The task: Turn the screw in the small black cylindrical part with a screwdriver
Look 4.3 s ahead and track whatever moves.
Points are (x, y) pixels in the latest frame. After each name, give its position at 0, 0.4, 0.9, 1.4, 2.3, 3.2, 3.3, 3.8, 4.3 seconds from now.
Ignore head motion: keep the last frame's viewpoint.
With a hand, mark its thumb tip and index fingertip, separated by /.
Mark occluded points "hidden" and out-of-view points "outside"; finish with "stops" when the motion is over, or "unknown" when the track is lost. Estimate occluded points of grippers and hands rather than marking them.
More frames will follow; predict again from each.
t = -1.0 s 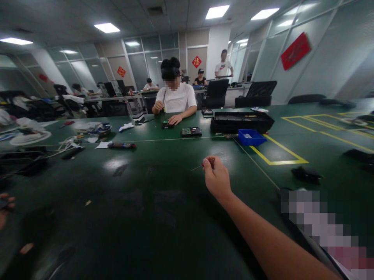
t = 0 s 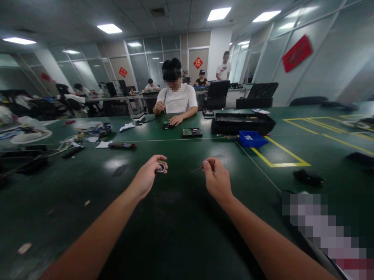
small red-handled screwdriver: (202, 167) (199, 169) (196, 168) (196, 169) (194, 172) (201, 169) (202, 168) (206, 163) (206, 162)
black cylindrical part: (160, 168) (180, 176) (177, 174) (178, 174) (178, 174) (178, 175) (176, 173) (187, 177) (194, 181)
small round end cap: (161, 168) (170, 171) (178, 174) (178, 174) (178, 173) (193, 184) (193, 184) (193, 184) (197, 183)
left hand: (161, 167)/(165, 160) (181, 181)/(187, 175) (180, 178)/(183, 170) (181, 178)/(183, 168) (181, 178)/(183, 169) (180, 178)/(184, 170) (180, 176)/(181, 168) (194, 180)/(194, 178) (199, 185)/(198, 182)
right hand: (205, 161)/(204, 164) (201, 164)/(200, 166) (201, 163)/(199, 165) (198, 164)/(197, 166) (199, 166)/(194, 169) (208, 160)/(205, 165) (209, 160)/(206, 164) (214, 157)/(210, 160) (215, 158)/(211, 160)

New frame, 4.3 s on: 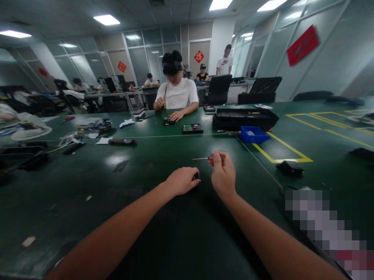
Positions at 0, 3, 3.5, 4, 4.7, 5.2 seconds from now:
small red-handled screwdriver: (207, 158) (205, 160) (205, 160) (206, 160) (204, 160) (200, 164)
black cylindrical part: hidden hidden hidden (38, 183) (158, 156) (180, 168)
small round end cap: hidden hidden hidden hidden (158, 156) (182, 168)
right hand: (216, 153)/(212, 155) (213, 155)/(209, 157) (213, 154)/(209, 156) (213, 155)/(209, 156) (210, 156)/(207, 157) (205, 157)/(202, 160)

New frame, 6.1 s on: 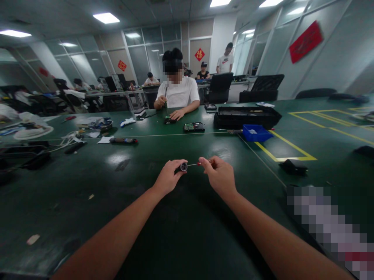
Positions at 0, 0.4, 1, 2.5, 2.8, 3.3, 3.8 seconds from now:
small red-handled screwdriver: (199, 164) (199, 165) (201, 162) (206, 162) (207, 160) stops
black cylindrical part: (182, 167) (182, 168) (181, 167) (184, 169) (184, 168) (177, 160) (183, 164)
left hand: (185, 170)/(188, 162) (185, 171)/(188, 162) (186, 170)/(188, 161) (188, 173)/(190, 163) (189, 171)/(190, 162) (184, 161)/(182, 161) (189, 168)/(187, 164)
right hand: (201, 158)/(203, 166) (201, 160)/(199, 164) (207, 156)/(203, 159) (211, 154)/(209, 158) (212, 154)/(210, 156) stops

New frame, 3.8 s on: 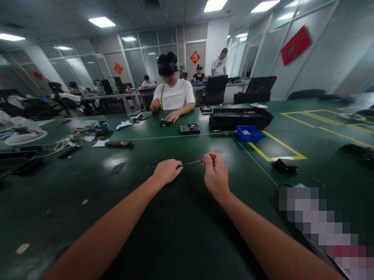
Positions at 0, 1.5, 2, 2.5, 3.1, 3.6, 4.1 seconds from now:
small red-handled screwdriver: (202, 160) (200, 162) (200, 161) (200, 161) (200, 162) (200, 161) (195, 163)
black cylindrical part: hidden hidden hidden hidden (135, 165) (178, 167) (179, 169)
right hand: (207, 155)/(204, 157) (205, 156)/(202, 158) (205, 156)/(202, 157) (205, 156)/(202, 157) (205, 156)/(203, 157) (204, 156)/(202, 158) (199, 159)/(197, 160)

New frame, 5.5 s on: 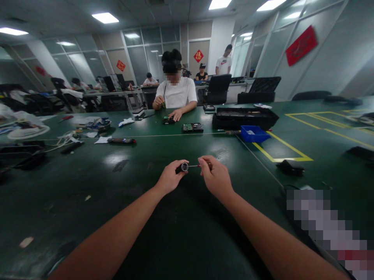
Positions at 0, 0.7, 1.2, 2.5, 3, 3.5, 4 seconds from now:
small red-handled screwdriver: (199, 165) (202, 161) (207, 162) (206, 163) (206, 163) (209, 160) (209, 160)
black cylindrical part: (182, 167) (183, 165) (186, 171) (186, 171) (183, 168) (178, 161) (192, 170)
small round end cap: (185, 166) (185, 164) (189, 170) (189, 170) (196, 175) (196, 175) (197, 171)
left hand: (186, 171)/(189, 162) (187, 169)/(189, 160) (190, 175)/(193, 164) (189, 175)/(192, 165) (188, 171)/(189, 161) (187, 161)/(185, 161) (197, 165)/(196, 161)
right hand: (200, 160)/(197, 162) (209, 154)/(204, 158) (214, 153)/(210, 158) (209, 156)/(207, 159) (209, 156)/(207, 160) (213, 154)/(211, 156) (214, 154)/(211, 156)

